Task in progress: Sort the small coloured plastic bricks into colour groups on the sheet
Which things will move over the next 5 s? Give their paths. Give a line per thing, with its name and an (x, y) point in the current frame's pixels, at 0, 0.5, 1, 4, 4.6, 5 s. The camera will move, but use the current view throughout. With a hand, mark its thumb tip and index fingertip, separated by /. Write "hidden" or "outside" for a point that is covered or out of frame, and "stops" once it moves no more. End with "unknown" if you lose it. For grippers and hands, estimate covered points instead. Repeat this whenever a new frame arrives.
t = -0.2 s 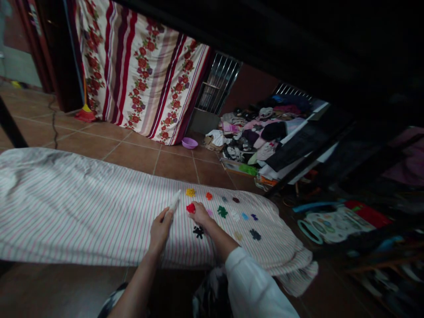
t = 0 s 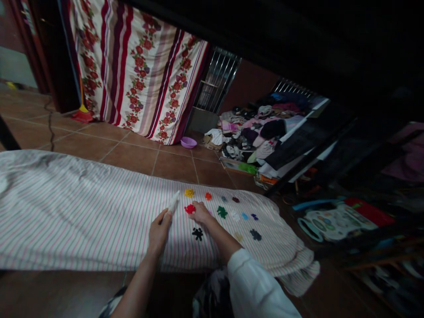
white smartphone: (173, 205) (174, 203) (175, 203) (231, 231) (223, 227) (207, 213)
left hand: (170, 213)/(168, 210) (173, 212)/(170, 209) (174, 211)/(172, 209) (225, 223)/(235, 227) (218, 224)/(226, 226) (206, 211)/(210, 212)
right hand: (189, 218)/(191, 205) (185, 210)/(183, 207) (184, 209)/(185, 206) outside/(243, 285) (240, 256)/(231, 238) (225, 226)/(218, 215)

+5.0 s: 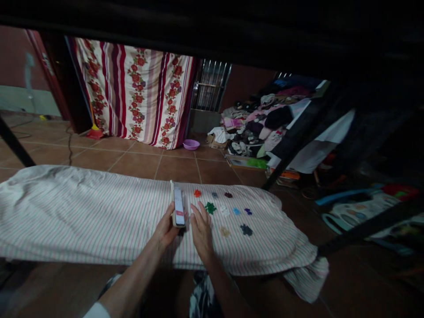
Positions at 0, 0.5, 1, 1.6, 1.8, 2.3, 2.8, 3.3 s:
white smartphone: (178, 205) (167, 188) (166, 187) stops
left hand: (176, 203)/(181, 204) (171, 193)/(168, 190) (169, 192)/(165, 190) (166, 194)/(163, 192) stops
right hand: (193, 215)/(189, 206) (187, 202)/(181, 197) (180, 217)/(178, 212) (177, 233)/(176, 226) (177, 235)/(176, 224) (168, 237)/(166, 229) (173, 239)/(169, 228) (175, 233)/(170, 227)

